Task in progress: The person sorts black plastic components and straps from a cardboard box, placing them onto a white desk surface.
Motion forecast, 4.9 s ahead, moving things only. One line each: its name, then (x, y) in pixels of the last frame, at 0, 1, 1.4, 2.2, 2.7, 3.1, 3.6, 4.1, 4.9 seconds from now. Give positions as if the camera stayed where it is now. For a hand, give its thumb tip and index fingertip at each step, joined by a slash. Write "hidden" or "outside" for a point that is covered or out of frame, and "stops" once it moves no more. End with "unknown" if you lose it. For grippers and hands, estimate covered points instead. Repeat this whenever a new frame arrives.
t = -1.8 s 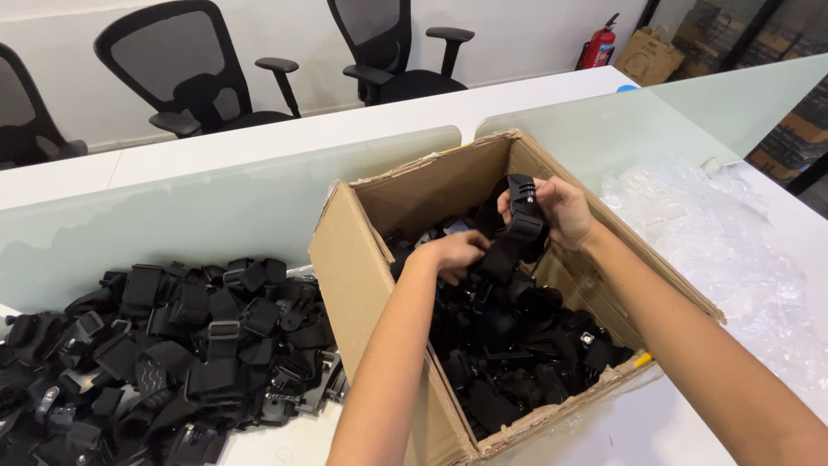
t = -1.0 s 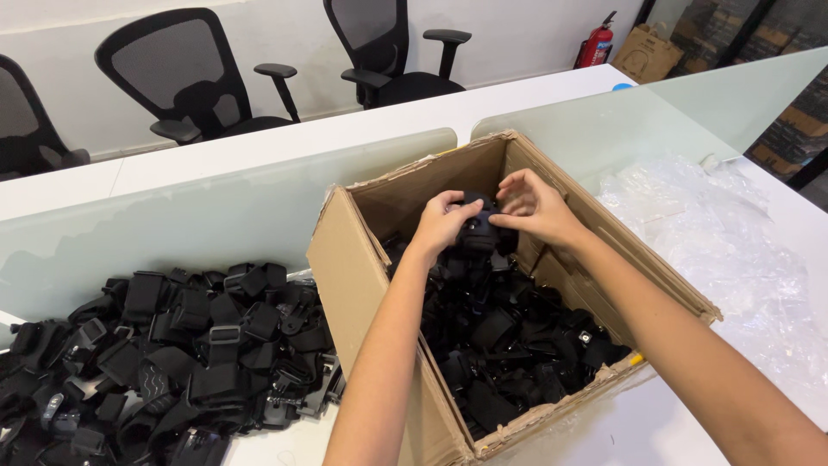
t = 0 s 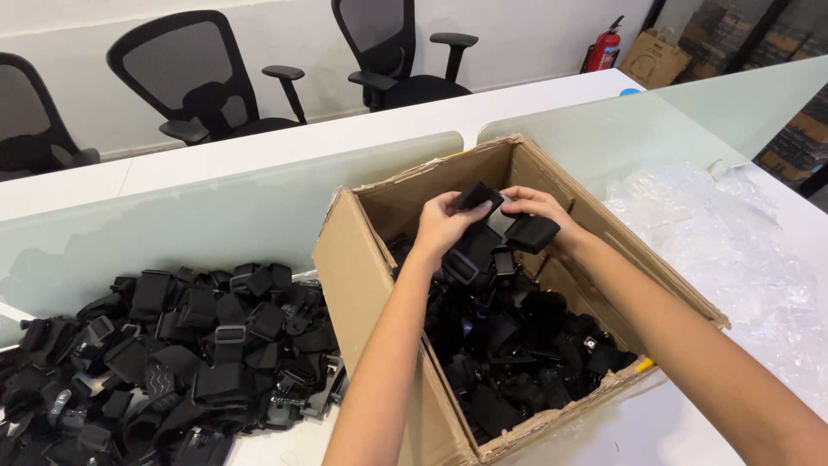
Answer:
black head strap with camera mount: (494, 230) (499, 203) (506, 211) (492, 206) (505, 225) (497, 211) (431, 192) (216, 299) hidden
left hand: (488, 206)/(477, 201) (486, 205)/(482, 185) (488, 214)/(482, 188) (485, 205)/(479, 190) (490, 236)/(496, 213) (474, 191)/(485, 208) (410, 190)/(403, 169) (215, 284)/(201, 286) (244, 234)/(236, 229)
right hand: (506, 205)/(495, 199) (520, 184)/(512, 183) (522, 189)/(514, 184) (526, 176)/(499, 208) (515, 184)/(493, 214) (516, 184)/(496, 177) (470, 205)/(459, 174) (286, 324)/(254, 266) (281, 268)/(266, 247)

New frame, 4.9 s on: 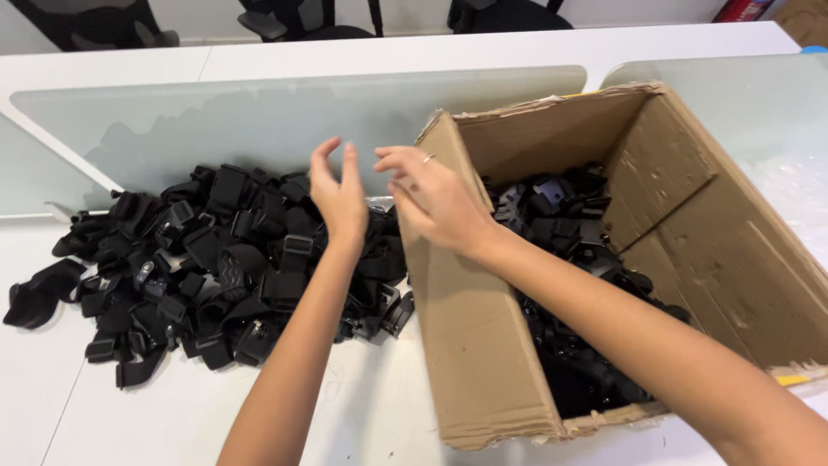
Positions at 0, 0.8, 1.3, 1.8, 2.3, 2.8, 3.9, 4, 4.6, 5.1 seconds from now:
black head strap with camera mount: hidden hidden hidden hidden hidden hidden hidden (554, 247) (586, 212) (589, 204)
left hand: (347, 146)/(336, 139) (550, 261)/(547, 237) (545, 254)/(537, 245) (541, 264)/(536, 253) (561, 230)/(539, 242) (567, 238)/(545, 235) (541, 250)/(554, 235) (541, 268)/(558, 238) (577, 243)/(563, 207) (574, 202)/(578, 184)
right hand: (392, 192)/(382, 164) (570, 236)/(558, 207) (530, 322)/(536, 311) (526, 343)/(515, 313) (602, 290)/(587, 257) (603, 297)/(565, 258) (586, 304)/(562, 285) (575, 291)/(557, 271) (600, 229)/(586, 198) (606, 225)/(600, 201)

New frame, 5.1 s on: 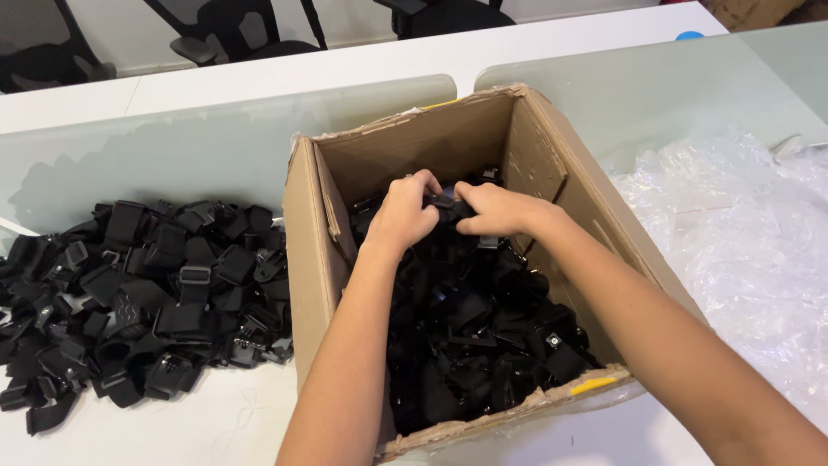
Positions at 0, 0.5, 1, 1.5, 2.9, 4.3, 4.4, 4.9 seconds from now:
black head strap with camera mount: (446, 210) (452, 220) (436, 204) (434, 195) (436, 161) (476, 175) (470, 176) (457, 175)
left hand: (427, 209)/(433, 191) (436, 198)/(423, 200) (401, 202)/(402, 172) (400, 187)/(396, 156) (418, 171)/(415, 151) (441, 180)/(439, 174) (436, 182)/(434, 179) (422, 167)/(415, 185)
right hand: (463, 229)/(463, 205) (479, 231)/(477, 192) (455, 235)/(472, 222) (471, 242)/(472, 216) (472, 179)/(456, 181) (490, 145)/(483, 120) (490, 145)/(486, 122) (508, 134)/(490, 134)

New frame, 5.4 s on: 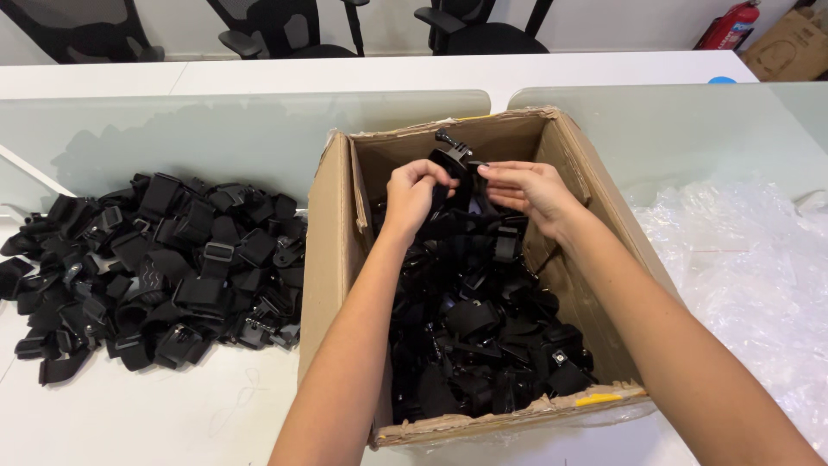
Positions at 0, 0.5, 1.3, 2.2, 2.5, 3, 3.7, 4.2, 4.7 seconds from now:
black head strap with camera mount: (458, 179) (460, 173) (456, 177) (465, 189) (455, 178) (454, 187) (460, 200) (473, 212) (472, 212)
left hand: (436, 172)/(448, 180) (483, 191)/(459, 166) (476, 204)/(450, 166) (457, 207)/(460, 172) (456, 196)/(448, 161) (464, 220)/(447, 168) (448, 207)/(438, 198) (450, 227)/(448, 212) (458, 221)/(458, 207)
right hand: (485, 170)/(484, 172) (490, 173)/(486, 181) (480, 192)/(469, 183) (482, 209)/(476, 193) (469, 200)/(482, 196) (473, 216)/(475, 205) (487, 203)/(487, 194) (502, 194)/(494, 183) (499, 197)/(493, 189)

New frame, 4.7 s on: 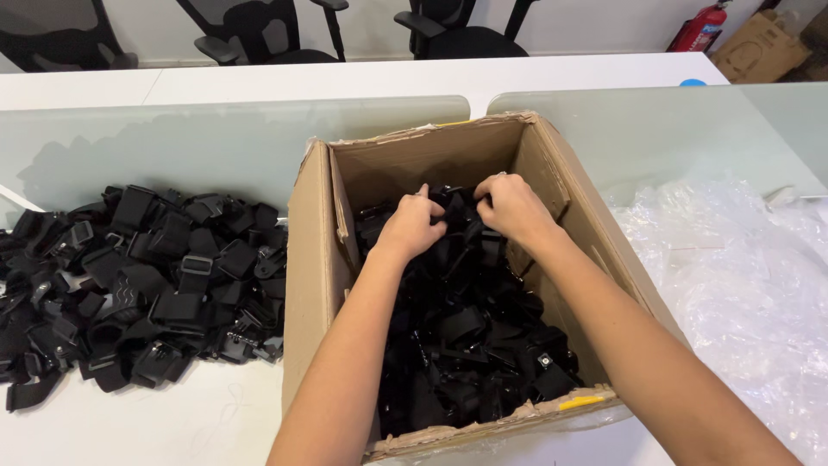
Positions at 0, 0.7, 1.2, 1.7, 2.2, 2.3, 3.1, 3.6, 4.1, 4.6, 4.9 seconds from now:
black head strap with camera mount: (457, 217) (426, 215) (413, 190) (412, 195) (416, 197) (416, 196) (430, 198) (429, 201) (429, 188) (417, 180) (422, 178)
left hand: (443, 227)/(442, 213) (422, 183)/(429, 199) (412, 156)/(416, 160) (400, 145)/(408, 158) (404, 145)/(410, 160) (403, 144)/(410, 161) (415, 142)/(429, 153) (407, 153)/(417, 168) (416, 154)/(427, 150) (418, 157)/(430, 164) (418, 167)/(420, 146)
right hand: (483, 202)/(477, 194) (458, 207)/(434, 196) (431, 210)/(434, 205) (452, 218)/(455, 175) (460, 210)/(476, 195) (458, 206)/(473, 197) (466, 182)/(440, 198) (470, 179)/(469, 157) (449, 188)/(473, 147) (454, 203)/(444, 176) (437, 210)/(443, 176)

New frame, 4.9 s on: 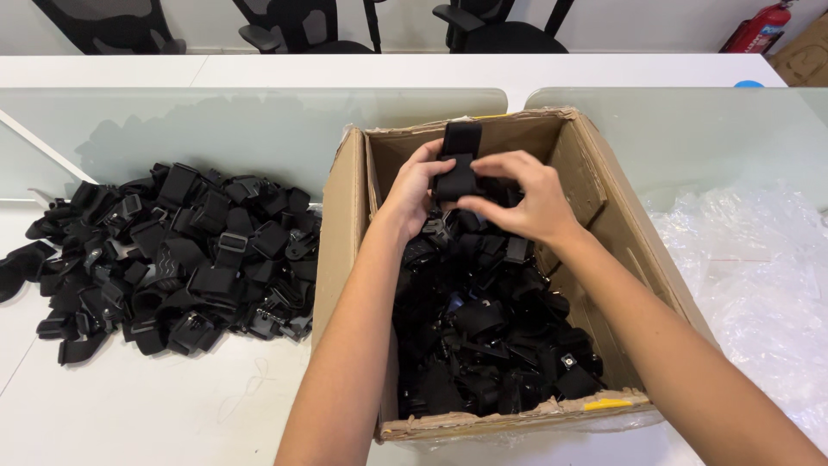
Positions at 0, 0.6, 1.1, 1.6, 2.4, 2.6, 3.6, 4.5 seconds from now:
black head strap with camera mount: (458, 166) (457, 175) (476, 171) (430, 157) (247, 274) (261, 282) stops
left hand: (451, 160)/(454, 139) (467, 167)/(456, 146) (467, 179)/(469, 152) (459, 142)/(439, 123) (267, 272)/(264, 269) (264, 256)/(262, 261) (430, 245)/(439, 239) (429, 233)/(442, 210)
right hand: (468, 203)/(476, 169) (485, 175)/(488, 167) (498, 168)/(505, 170) (462, 205)/(452, 149) (391, 280)/(366, 242) (398, 280)/(371, 246) (438, 339)/(427, 324) (455, 223)/(459, 219)

